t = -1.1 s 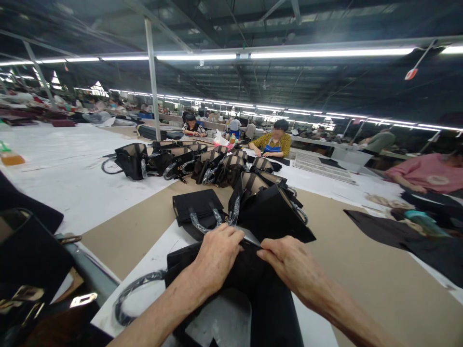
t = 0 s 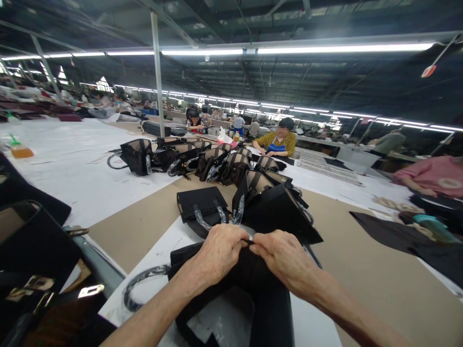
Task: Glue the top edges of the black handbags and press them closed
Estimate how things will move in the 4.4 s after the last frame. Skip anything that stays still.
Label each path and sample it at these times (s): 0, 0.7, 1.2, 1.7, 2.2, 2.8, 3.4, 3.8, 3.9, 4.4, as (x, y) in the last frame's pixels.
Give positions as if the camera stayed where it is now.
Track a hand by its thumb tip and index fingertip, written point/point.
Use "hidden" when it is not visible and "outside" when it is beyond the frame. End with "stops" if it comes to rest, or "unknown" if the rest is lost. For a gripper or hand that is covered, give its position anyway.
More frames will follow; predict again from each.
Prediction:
black handbag with wrapped handles: (235, 289) (232, 286) (230, 280) (224, 281) (220, 285) (218, 289) (215, 292) (214, 300) (218, 297) (233, 317)
left hand: (244, 242)/(250, 248) (218, 253)/(221, 240) (223, 240)/(223, 243) (219, 242)/(224, 240) (190, 254)/(195, 256) (192, 252)/(200, 251) (180, 253)/(185, 261) (179, 255)/(183, 267) (177, 257)/(181, 268) (182, 288)/(177, 275)
right hand: (254, 246)/(260, 257) (245, 239)/(253, 250) (244, 244)/(244, 245) (230, 239)/(235, 245) (229, 238)/(233, 250) (200, 246)/(207, 258) (192, 249)/(204, 260) (192, 250)/(203, 263) (213, 243)/(223, 254) (241, 257)/(244, 264)

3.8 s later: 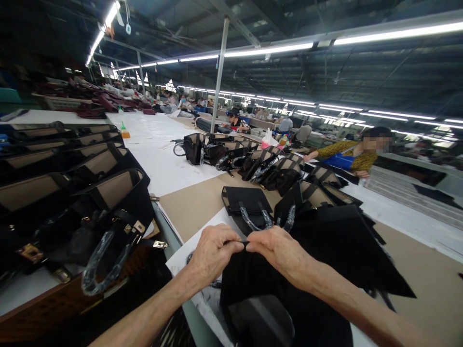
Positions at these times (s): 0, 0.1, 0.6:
black handbag with wrapped handles: (273, 299) (277, 299) (291, 325)
left hand: (240, 244)/(242, 255) (238, 245)/(240, 256) (243, 274)/(235, 261)
right hand: (251, 243)/(260, 259) (269, 245)/(278, 258) (299, 270)/(300, 278)

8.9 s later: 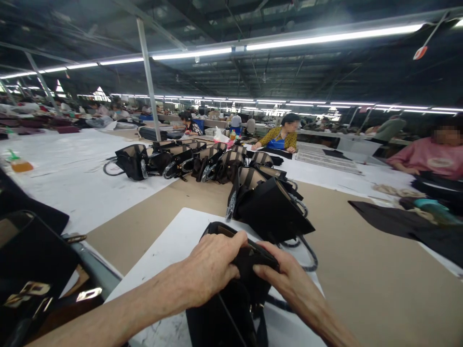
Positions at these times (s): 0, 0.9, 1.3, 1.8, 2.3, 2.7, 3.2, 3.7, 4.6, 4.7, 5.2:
black handbag with wrapped handles: (228, 291) (231, 291) (231, 292) (232, 293) (231, 294) (228, 293) (226, 292) (228, 274) (224, 265) stops
left hand: (233, 266)/(241, 254) (233, 263)/(256, 259) (234, 262)/(259, 262) (234, 265)/(259, 265) (235, 271)/(247, 277) (237, 260)/(242, 272) (233, 250)/(230, 257) (212, 232)/(219, 223) (224, 224)/(229, 225) (223, 225)/(228, 226) (222, 226)/(225, 226)
right hand: (261, 269)/(251, 261) (260, 268)/(257, 264) (261, 270)/(261, 268) (262, 271)/(262, 269) (262, 274)/(261, 271) (259, 268)/(252, 256) (253, 250)/(251, 257) (255, 248)/(253, 251) (256, 247)/(252, 249) (255, 247)/(252, 249) (254, 242)/(253, 249)

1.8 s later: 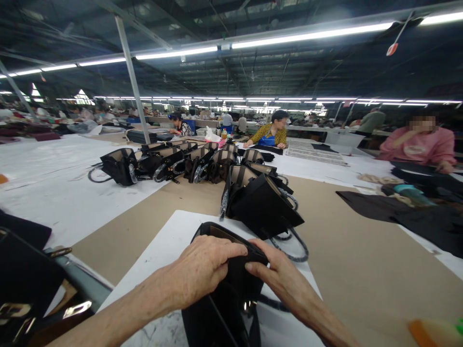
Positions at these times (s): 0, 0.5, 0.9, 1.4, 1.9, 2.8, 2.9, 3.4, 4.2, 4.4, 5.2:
black handbag with wrapped handles: (224, 291) (223, 292) (221, 291) (219, 291) (220, 273) (217, 264) (217, 265) (216, 267) (210, 273) (210, 274) (215, 275)
left hand: (225, 263)/(250, 260) (226, 269)/(239, 274) (229, 258)/(234, 269) (224, 249)/(222, 255) (203, 232)/(210, 223) (215, 224)/(220, 224) (214, 224)/(219, 226) (213, 225)/(217, 226) (209, 228)/(212, 231) stops
right hand: (253, 266)/(253, 265) (254, 269)/(253, 266) (250, 264)/(243, 252) (244, 247)/(243, 254) (246, 244)/(245, 247) (247, 243)/(244, 245) (246, 244)/(244, 245) (245, 239)/(245, 246) (225, 229)/(225, 238) (226, 231)/(223, 238) (258, 245)/(255, 257)

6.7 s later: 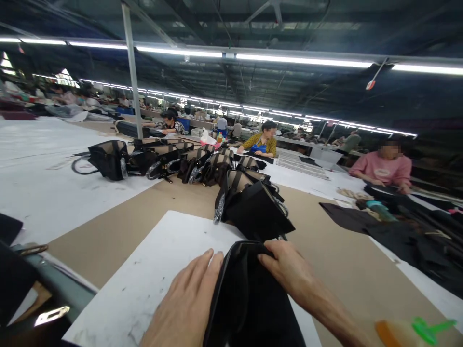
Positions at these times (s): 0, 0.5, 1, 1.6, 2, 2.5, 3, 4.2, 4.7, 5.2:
black handbag with wrapped handles: (252, 299) (225, 295) (222, 287) (213, 289) (212, 290) (214, 288) (221, 282) (222, 283) (221, 282) (222, 278)
left hand: (221, 332)/(224, 258) (190, 280)/(203, 267) (182, 268)/(191, 266) (180, 277)/(193, 264) (183, 277)/(191, 264) (193, 276)/(195, 265) (191, 259)/(198, 258) (208, 263)/(206, 250) (210, 244)/(203, 255) (212, 242)/(204, 253)
right hand: (266, 255)/(268, 265) (258, 256)/(246, 243) (245, 242)/(247, 249) (224, 261)/(205, 257) (214, 268)/(221, 279) (217, 251)/(220, 259) (226, 240)/(222, 252) (225, 234)/(223, 243) stops

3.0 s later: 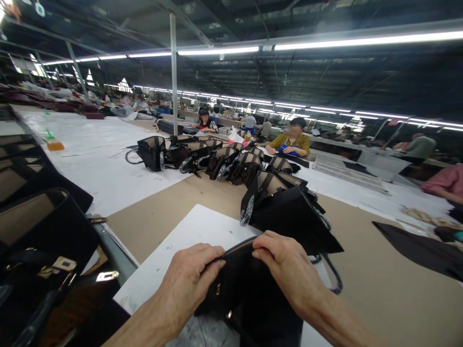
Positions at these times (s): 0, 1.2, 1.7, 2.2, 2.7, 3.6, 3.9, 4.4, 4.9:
black handbag with wrapped handles: (253, 294) (253, 294) (252, 292) (253, 289) (252, 285) (254, 297) (253, 294) stops
left hand: (223, 261)/(229, 261) (238, 268)/(236, 253) (241, 248)/(233, 258) (243, 246)/(234, 256) (252, 242)/(248, 247) (247, 253)/(243, 268) (248, 253)/(244, 269) (251, 252)/(239, 262) (256, 247)/(248, 252)
right hand: (259, 248)/(255, 260) (258, 240)/(254, 249) (256, 240)/(255, 247) (258, 239)/(257, 250) (278, 260)/(281, 224) (287, 263)/(291, 270) (277, 256)/(277, 260) (270, 247)/(282, 262) (270, 246)/(277, 260)

